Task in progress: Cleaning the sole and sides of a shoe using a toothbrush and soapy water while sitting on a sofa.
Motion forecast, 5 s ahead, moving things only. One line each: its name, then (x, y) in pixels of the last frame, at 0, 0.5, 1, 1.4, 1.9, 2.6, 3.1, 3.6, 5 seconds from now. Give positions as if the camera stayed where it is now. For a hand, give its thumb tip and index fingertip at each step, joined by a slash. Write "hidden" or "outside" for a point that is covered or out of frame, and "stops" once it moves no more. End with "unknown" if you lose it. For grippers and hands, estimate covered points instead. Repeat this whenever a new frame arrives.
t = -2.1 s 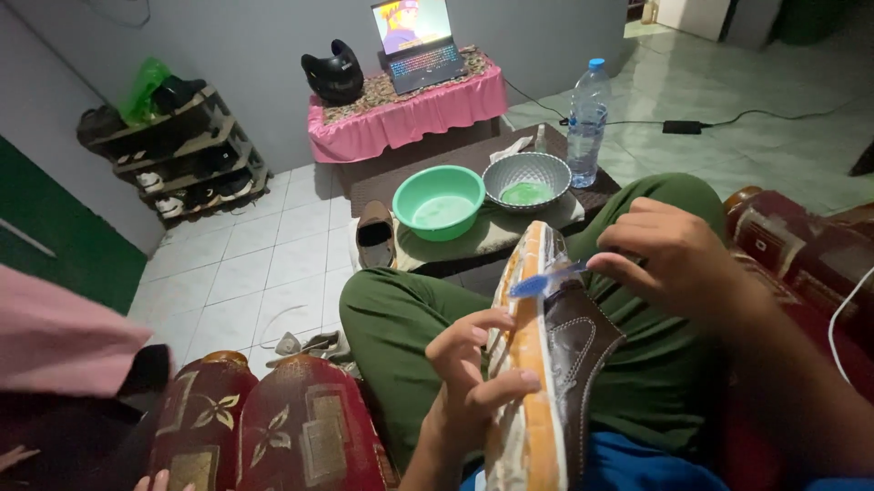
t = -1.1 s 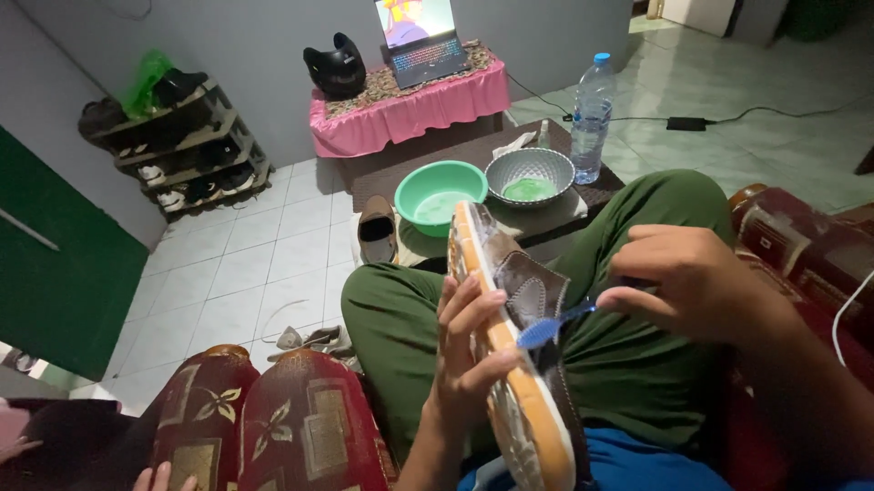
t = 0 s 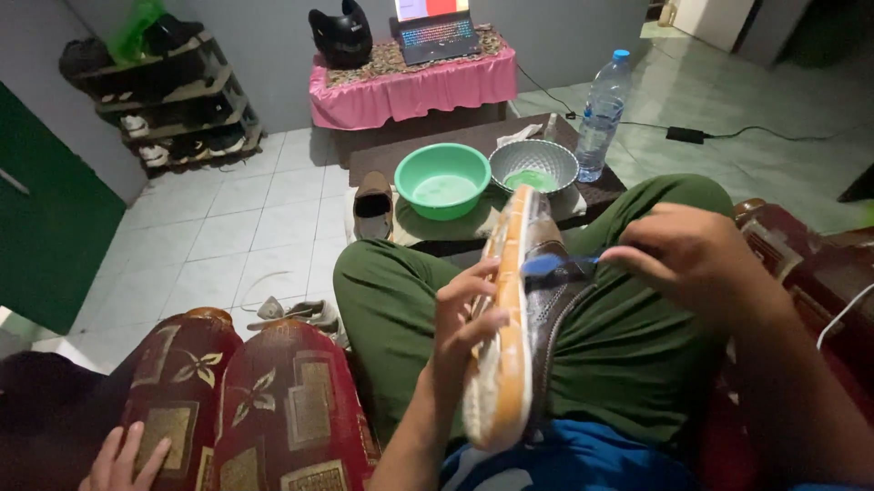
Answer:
brown shoe with orange and white sole: (520, 316) (457, 334) (462, 323) (465, 330) (473, 337) (495, 350) (425, 319) (433, 317) (447, 320)
blue toothbrush: (584, 261) (565, 301) (516, 303) (515, 311) (512, 298) (520, 302) (560, 311) (543, 303) (544, 302)
left hand: (521, 327)/(502, 311) (448, 290)/(433, 259) (436, 272)/(434, 258) (428, 276)/(429, 277) (416, 292)/(443, 288) (436, 288)/(447, 300) (380, 305)/(418, 301) (395, 297)/(418, 294) (403, 335)/(434, 278)
right hand: (606, 261)/(631, 262) (593, 299)/(593, 291) (539, 298)/(540, 306) (541, 307)/(546, 319) (537, 306)/(559, 311) (543, 307)/(565, 317) (588, 315)/(605, 326) (569, 312)/(594, 319) (577, 379)/(526, 289)

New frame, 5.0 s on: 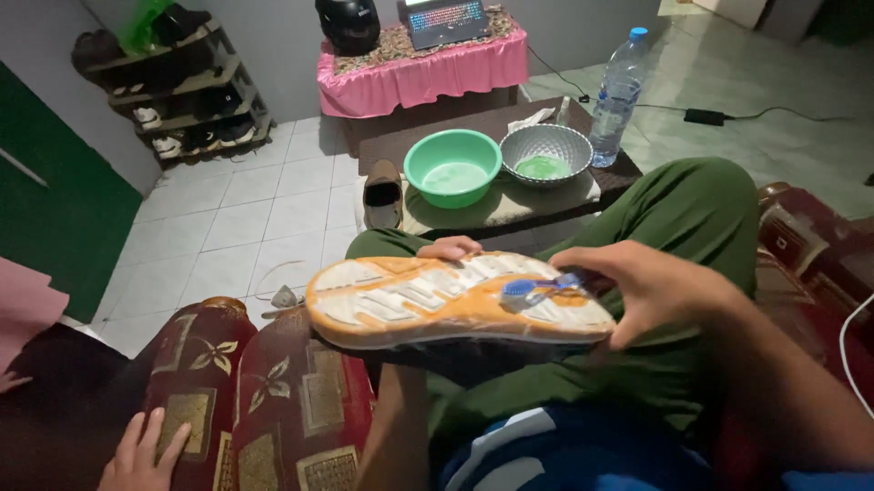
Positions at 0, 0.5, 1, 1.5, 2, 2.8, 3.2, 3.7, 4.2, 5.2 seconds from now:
brown shoe with orange and white sole: (460, 303) (492, 305) (481, 302) (480, 304) (495, 313) stops
blue toothbrush: (560, 284) (567, 258) (566, 245) (580, 244) (549, 265) (577, 248) (563, 254) (548, 287) stops
left hand: (415, 318)/(446, 260) (438, 313)/(469, 232) (481, 308)/(504, 227) (479, 311)/(504, 231) (483, 356)/(512, 271) (481, 325)/(512, 255) (477, 316)/(514, 254) (492, 322)/(523, 261) (483, 321)/(524, 263) (476, 328)/(517, 264)
right hand: (594, 362)/(541, 272) (622, 326)/(578, 234) (613, 314)/(580, 227) (610, 244)/(611, 240) (572, 255)/(587, 249) (588, 247)/(596, 251) (577, 253)/(588, 255) (562, 282)/(571, 279) (562, 282)/(577, 281) (563, 286)/(585, 284)

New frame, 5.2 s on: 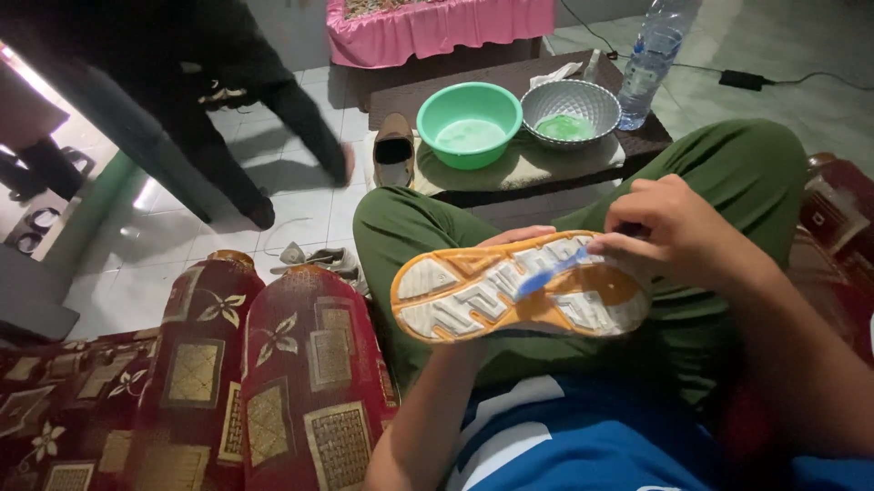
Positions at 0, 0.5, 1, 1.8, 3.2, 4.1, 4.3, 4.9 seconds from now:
brown shoe with orange and white sole: (519, 286) (521, 288) (517, 281) (532, 295) (547, 311) stops
blue toothbrush: (574, 259) (559, 265) (576, 238) (552, 293) (549, 279) (545, 278) (548, 293) (553, 308)
left hand: (495, 299)/(543, 232) (509, 302)/(540, 229) (514, 296)/(536, 222) (545, 295)/(554, 230) (560, 294)/(575, 261) (572, 276)/(576, 269) (567, 284)/(573, 270) (565, 280)/(568, 244)
right hand: (590, 257)/(613, 256) (583, 256)/(603, 257) (589, 244)/(611, 246) (566, 280)/(587, 266) (566, 280)/(589, 269) (554, 275)/(571, 273) (558, 286)/(577, 273) (557, 301)/(576, 280)

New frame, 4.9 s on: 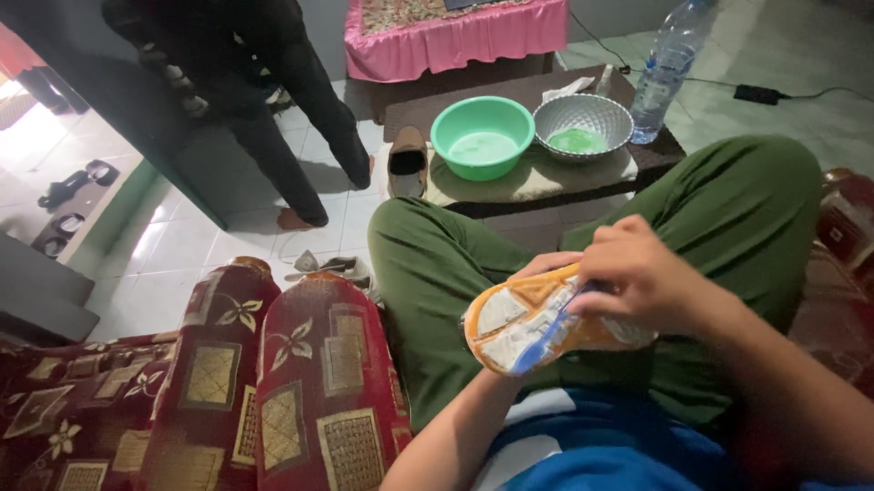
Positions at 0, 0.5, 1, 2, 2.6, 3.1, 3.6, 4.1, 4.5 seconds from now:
brown shoe with orange and white sole: (557, 318) (549, 308) (524, 314) (474, 287) (453, 282) (451, 282) (439, 278) (439, 281) (446, 280)
blue toothbrush: (563, 319) (589, 266) (573, 276) (626, 201) (633, 190) (628, 191) (631, 197) (631, 199) (618, 226)
left hand: (575, 291)/(578, 256) (553, 306)/(559, 254) (539, 283)/(543, 249) (468, 275)/(483, 231) (433, 332)/(448, 293) (425, 346)/(439, 306) (424, 344)/(436, 305) (422, 349)/(431, 310) (426, 343)/(434, 307)
right hand: (566, 312)/(586, 292) (598, 265)/(625, 261) (583, 263)/(619, 253) (641, 195)/(655, 218) (644, 186)/(654, 205) (640, 184)/(659, 211) (642, 195)/(664, 217) (643, 198)/(661, 218) (626, 223)/(665, 232)

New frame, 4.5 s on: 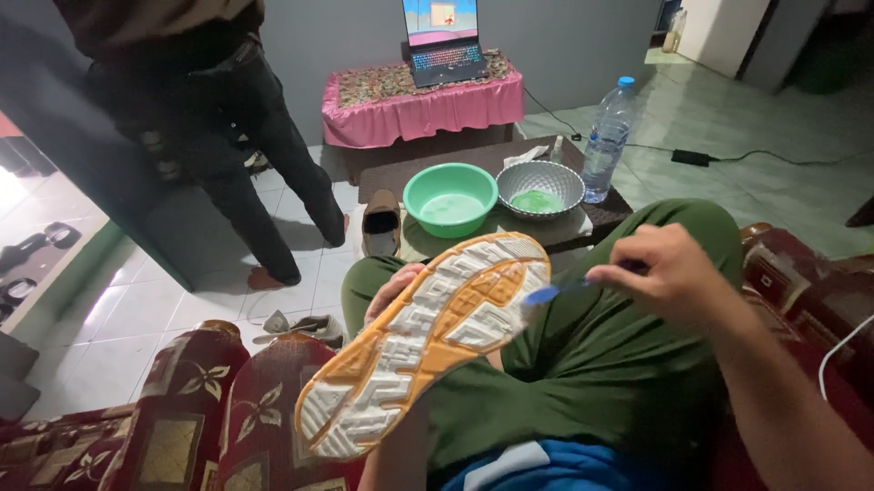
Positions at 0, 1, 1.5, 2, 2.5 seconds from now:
brown shoe with orange and white sole: (423, 338) hidden hidden hidden (446, 359)
blue toothbrush: (579, 282) (570, 287) (571, 286) (591, 268) (593, 271)

